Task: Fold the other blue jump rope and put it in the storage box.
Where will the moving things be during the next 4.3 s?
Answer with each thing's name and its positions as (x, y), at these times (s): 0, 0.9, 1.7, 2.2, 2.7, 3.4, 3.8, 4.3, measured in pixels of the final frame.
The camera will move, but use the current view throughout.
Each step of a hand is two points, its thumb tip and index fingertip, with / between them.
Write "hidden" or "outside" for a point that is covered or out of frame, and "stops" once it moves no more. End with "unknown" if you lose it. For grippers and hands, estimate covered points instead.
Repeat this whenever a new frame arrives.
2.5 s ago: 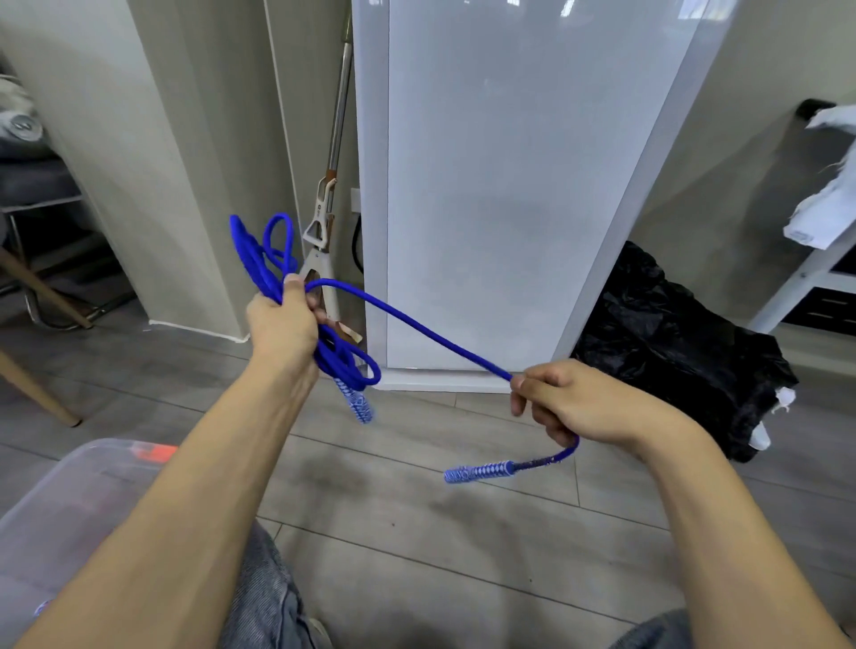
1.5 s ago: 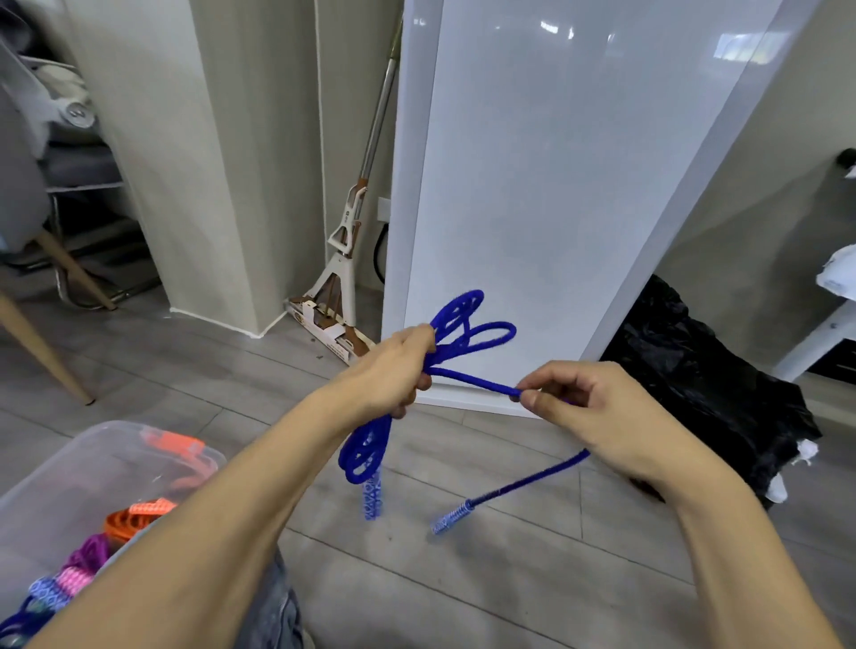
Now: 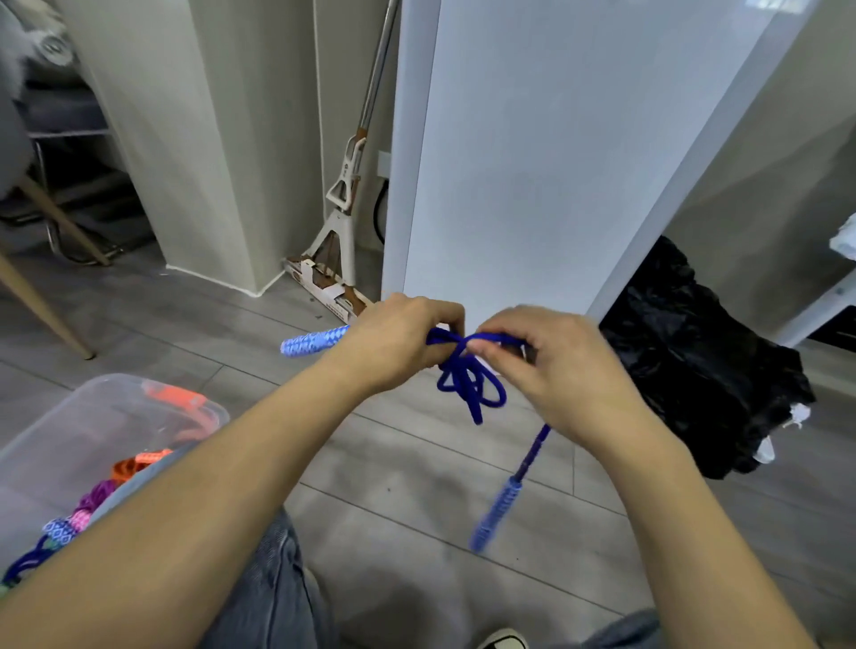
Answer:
blue jump rope with patterned handles: (455, 355) (460, 344) (451, 303) (463, 372) (471, 295) (477, 285) (461, 282) (460, 288)
left hand: (468, 353)/(457, 348) (458, 305)/(442, 304) (421, 269)/(418, 285) (464, 332)/(454, 346) (459, 257)/(465, 289) (472, 263)/(474, 305) (446, 250)/(463, 276) (442, 261)/(461, 276)
right hand: (480, 341)/(483, 347) (467, 363)/(453, 379) (474, 352)/(455, 376) (536, 321)/(536, 332) (511, 335)/(505, 375) (494, 286)/(486, 298) (505, 285)/(508, 297) (507, 292)/(498, 309)

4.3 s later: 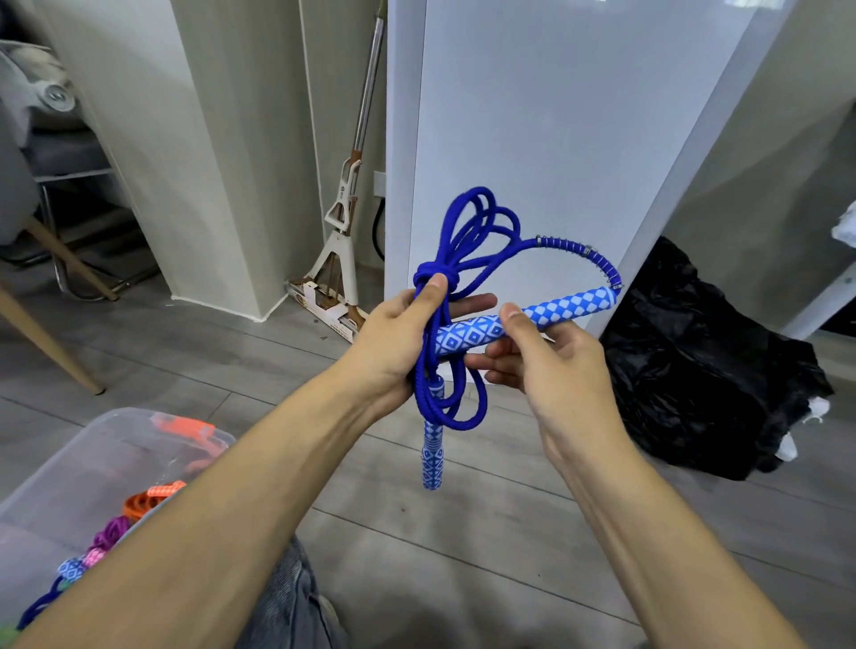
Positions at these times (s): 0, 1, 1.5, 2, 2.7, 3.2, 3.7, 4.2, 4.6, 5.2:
blue jump rope with patterned handles: (461, 305) (470, 334) (413, 315) (344, 279) (413, 309) (363, 310) (353, 317) (265, 370) (296, 411) (267, 422)
left hand: (442, 279)/(461, 292) (467, 313)/(458, 322) (395, 294)/(397, 308) (316, 259)/(342, 266) (384, 270)/(403, 282) (333, 265)/(337, 283) (323, 282)/(325, 287) (250, 339)/(241, 329) (299, 390)/(305, 384) (263, 399)/(280, 392)
right hand: (509, 306)/(501, 323) (469, 349)/(455, 367) (425, 366)/(464, 397) (480, 471)/(502, 471) (426, 368)/(432, 364) (423, 415)/(445, 428) (483, 402)/(498, 406) (434, 389)/(418, 376) (345, 365)/(321, 365) (322, 422)/(248, 380)

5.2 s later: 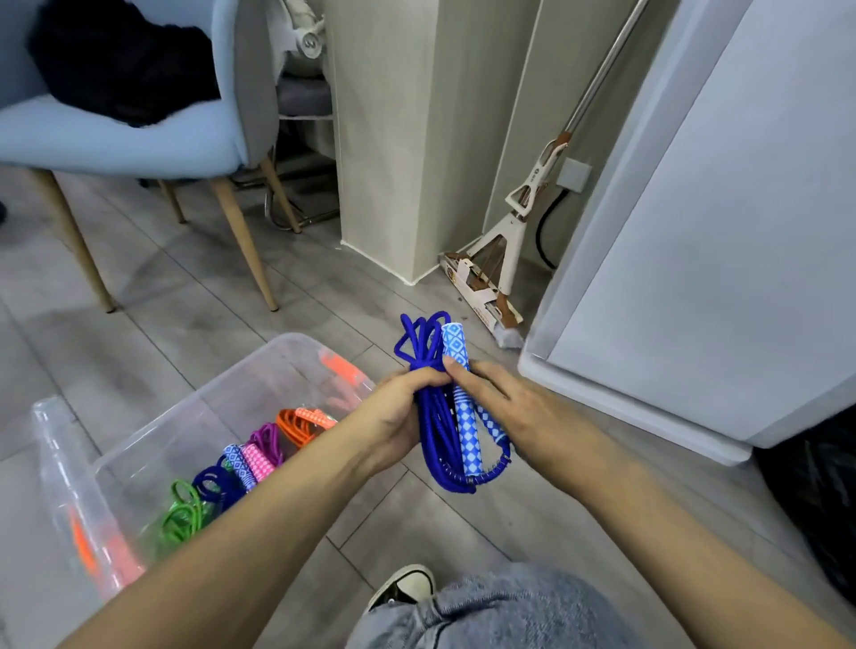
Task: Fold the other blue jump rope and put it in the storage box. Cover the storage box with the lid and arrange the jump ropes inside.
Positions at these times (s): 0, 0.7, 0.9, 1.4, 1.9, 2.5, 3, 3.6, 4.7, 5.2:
blue jump rope with patterned handles: (448, 404) (411, 389) (396, 382) (378, 373) (349, 387) (341, 384) (350, 388) (324, 433) (553, 476) (553, 476)
clear plastic storage box with orange latches: (234, 462) (234, 462) (234, 462) (234, 462) (234, 462) (234, 462) (234, 462) (234, 462) (234, 462) (258, 447)
clear plastic lid with orange handle: (74, 508) (74, 508) (74, 508) (74, 508) (74, 508) (74, 508) (74, 508) (74, 508) (74, 508) (95, 496)
orange jump rope: (305, 426) (305, 426) (305, 426) (305, 426) (305, 426) (317, 429) (305, 453) (301, 461) (518, 469) (518, 469)
left hand: (451, 380)/(462, 375) (407, 367)/(405, 361) (375, 352)/(384, 352) (342, 373)/(343, 359) (305, 431)/(293, 403) (336, 435)/(337, 409) (305, 454)/(308, 436) (303, 458)/(304, 434) (147, 474)/(137, 416) (116, 514)/(110, 447)
right hand: (499, 423)/(448, 358) (397, 413)/(396, 363) (371, 404)/(374, 356) (357, 383)/(368, 356) (347, 392)/(344, 356) (341, 384)/(342, 354) (349, 379)/(345, 353) (312, 426)/(318, 394) (362, 413)/(345, 380) (392, 403)/(394, 392)

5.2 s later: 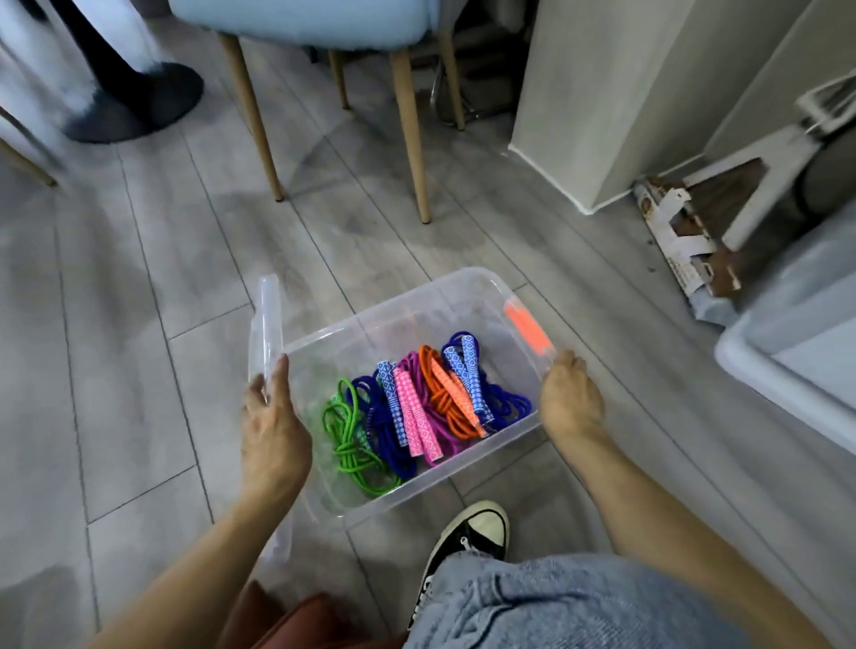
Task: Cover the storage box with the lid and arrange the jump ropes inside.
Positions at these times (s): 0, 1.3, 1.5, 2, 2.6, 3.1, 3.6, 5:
clear plastic storage box with orange latches: (415, 395) (744, 481) (751, 487) (751, 487) (751, 487) (739, 481) (730, 473) outside
clear plastic lid with orange handle: (267, 395) (705, 411) (677, 413) (666, 412) (741, 455) (724, 450) (715, 445) outside
left hand: (283, 422)/(281, 358) (707, 483)/(795, 478) (687, 506)/(749, 496) (569, 414)/(544, 368) (610, 403)/(594, 372) (591, 402)/(571, 404) (604, 403)/(605, 414) (733, 454)/(729, 415)
right hand: (565, 376)/(568, 362) outside outside (849, 502)/outside outside outside outside outside

